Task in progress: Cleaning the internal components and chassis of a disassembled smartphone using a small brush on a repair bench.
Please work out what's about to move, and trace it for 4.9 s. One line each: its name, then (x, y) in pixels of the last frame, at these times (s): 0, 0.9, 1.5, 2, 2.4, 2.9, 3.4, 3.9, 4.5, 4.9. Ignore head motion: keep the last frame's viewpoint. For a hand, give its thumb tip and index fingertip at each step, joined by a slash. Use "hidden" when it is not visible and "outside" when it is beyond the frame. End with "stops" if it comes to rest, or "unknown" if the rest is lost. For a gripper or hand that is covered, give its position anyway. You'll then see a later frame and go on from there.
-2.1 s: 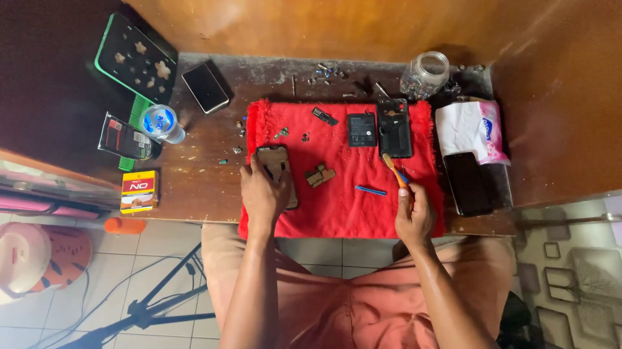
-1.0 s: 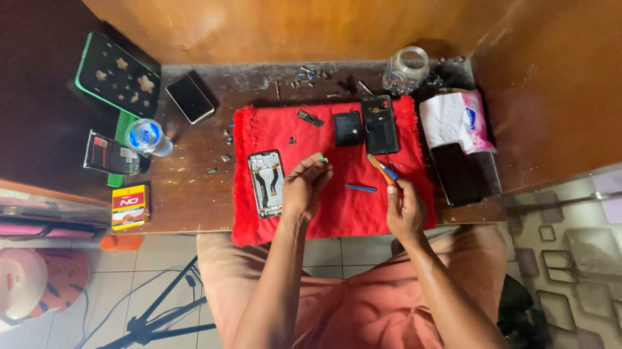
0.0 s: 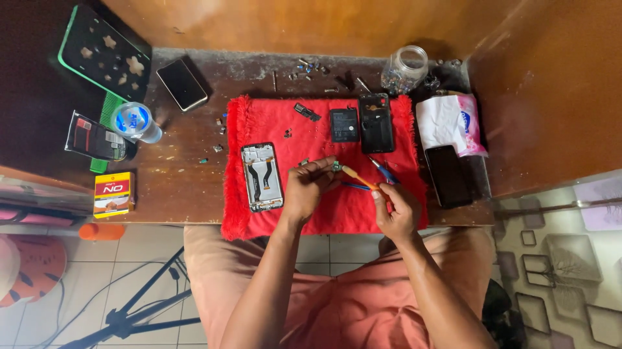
right hand: (373, 191)/(376, 188) (372, 187)/(370, 179) (366, 188)/(363, 181) (372, 188)/(370, 181) (380, 186)/(377, 178) (375, 188)/(373, 180) (370, 195)/(364, 187) (379, 188)/(374, 179) (383, 186)/(380, 178) (372, 191)/(370, 183)

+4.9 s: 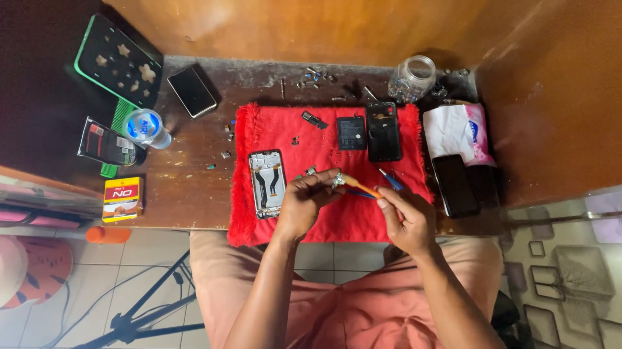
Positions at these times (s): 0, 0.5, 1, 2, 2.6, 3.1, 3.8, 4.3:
orange toothbrush: (374, 193) (368, 189) (360, 196) (361, 194) (363, 192) (359, 196) (365, 195) (368, 190)
left hand: (334, 191)/(338, 171) (331, 191)/(334, 168) (327, 180)/(337, 174) (327, 179)/(335, 170) (330, 184)/(336, 171) (330, 184)/(337, 171) (328, 189)/(337, 176) (325, 190)/(334, 176)
right hand: (380, 200)/(378, 192) (374, 198)/(373, 190) (367, 203)/(365, 195) (365, 201)/(363, 192) (367, 198)/(366, 189) (364, 202)/(362, 193) (367, 199)/(367, 191) (373, 196)/(372, 188)

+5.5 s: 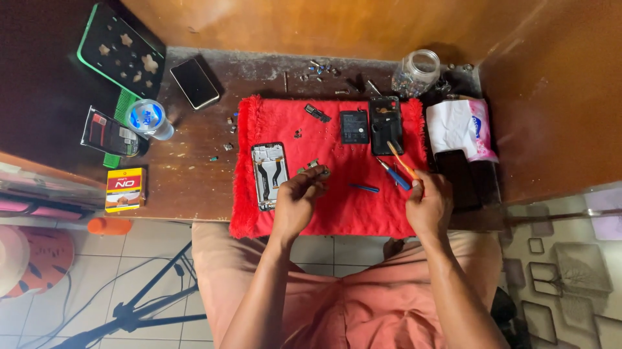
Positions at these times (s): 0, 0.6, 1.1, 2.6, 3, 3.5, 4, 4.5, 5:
orange toothbrush: (409, 170) (411, 166) (410, 166) (336, 219) (335, 219) (360, 196) (347, 211) (425, 168) (417, 174)
phone chassis with black ribbon cables: (270, 175) (270, 175) (270, 175) (281, 167) (279, 166) (280, 166) (284, 165) (282, 175) (278, 169)
small green circuit board: (322, 174) (326, 185) (325, 197) (326, 194) stops
left hand: (320, 183)/(326, 173) (322, 188)/(326, 182) (323, 195)/(326, 192) (262, 159)/(294, 146) (239, 172)/(292, 141) (236, 175)/(290, 140) (228, 174)/(284, 139) (280, 161)/(281, 161) (290, 181)/(281, 160)
right hand: (418, 181)/(415, 173) (419, 180)/(420, 170) (417, 179)/(417, 171) (340, 223)/(337, 214) (344, 223)/(340, 215) (369, 201)/(364, 194) (356, 214)/(351, 208) (431, 179)/(434, 171) (330, 199)/(338, 192)

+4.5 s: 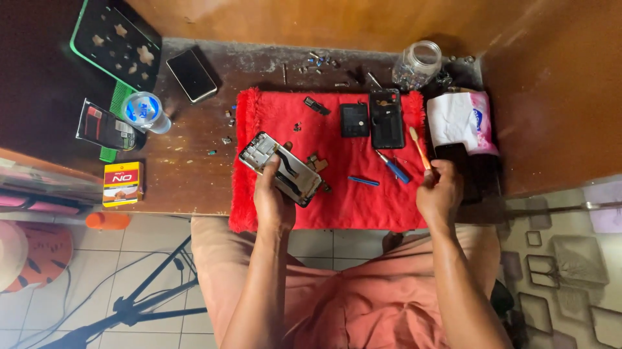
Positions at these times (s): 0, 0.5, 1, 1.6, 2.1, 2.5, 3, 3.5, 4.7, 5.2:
phone chassis with black ribbon cables: (281, 169) (277, 163) (294, 157) (309, 157) (308, 160) stops
small green circuit board: (326, 187) (325, 185) (345, 175) (327, 195) (315, 200) (315, 202) (317, 204) (320, 205) (331, 200) (333, 197)
left hand: (279, 154)/(280, 155) (289, 175)/(279, 154) (296, 186)/(292, 162) (307, 179)/(307, 159) (306, 177)/(305, 160) (305, 178)/(299, 171) (306, 180)/(299, 174) (305, 180)/(298, 174) (306, 177)/(304, 168) (304, 175)/(300, 169)
right hand: (431, 173)/(435, 164) (330, 193)/(337, 186) (355, 180)/(355, 174) (340, 190)/(336, 188) (336, 191)/(327, 189) (331, 203)/(325, 192) (332, 204)/(324, 193) (333, 205)/(329, 196) (350, 192)/(344, 193) (348, 197)/(343, 189)

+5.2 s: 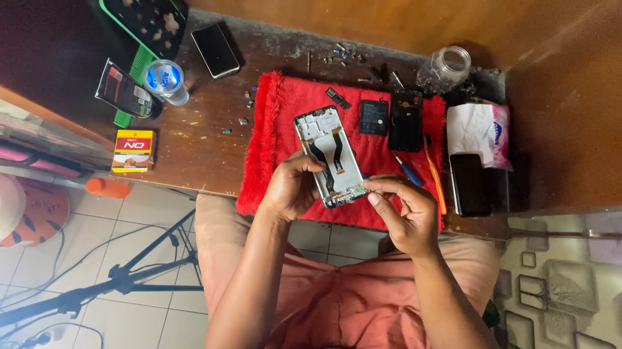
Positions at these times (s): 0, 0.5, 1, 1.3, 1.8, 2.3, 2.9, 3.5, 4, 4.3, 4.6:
phone chassis with black ribbon cables: (330, 156) (330, 155) (331, 154) (334, 155) (335, 155) (334, 156) (333, 154) (340, 155) (349, 149) (349, 149) (353, 147)
small green circuit board: (358, 191) (368, 188) (377, 184) (375, 187) (375, 185) (350, 194) (339, 198) (340, 199) (357, 196) stops
left hand: (322, 167)/(318, 160) (321, 167)/(319, 157) (324, 163)/(323, 155) (326, 162)/(327, 156) (332, 158)/(333, 152) (333, 151)/(338, 149) (332, 148)/(338, 149) (334, 166)/(336, 153) (358, 208)/(342, 129) (354, 207)/(334, 125) (355, 206)/(334, 125)
right hand: (368, 193)/(364, 184) (373, 193)/(374, 181) (384, 187)/(382, 176) (378, 191)/(374, 176) (375, 191)/(385, 175) (360, 193)/(356, 193) (348, 205)/(360, 188) (349, 203)/(354, 186) (355, 202)/(370, 178) (383, 197)/(411, 170) (371, 198)/(390, 165)

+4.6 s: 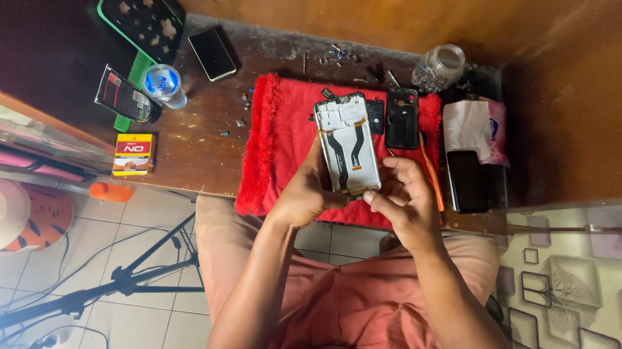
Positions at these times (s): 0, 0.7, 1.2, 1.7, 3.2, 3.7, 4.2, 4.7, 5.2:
phone chassis with black ribbon cables: (348, 145) (348, 142) (341, 135) (331, 139) stops
small green circuit board: (356, 192) (346, 181) (340, 174) (333, 173) stops
left hand: (351, 203)/(329, 124) (355, 195)/(325, 118) (338, 171)/(339, 140) (330, 175)/(327, 137) (328, 168)/(329, 147) (330, 171)/(329, 149) stops
right hand: (366, 195)/(385, 162) (361, 190)/(369, 175) (346, 174)/(355, 162) (338, 173)/(345, 160) (338, 174)/(345, 161) stops

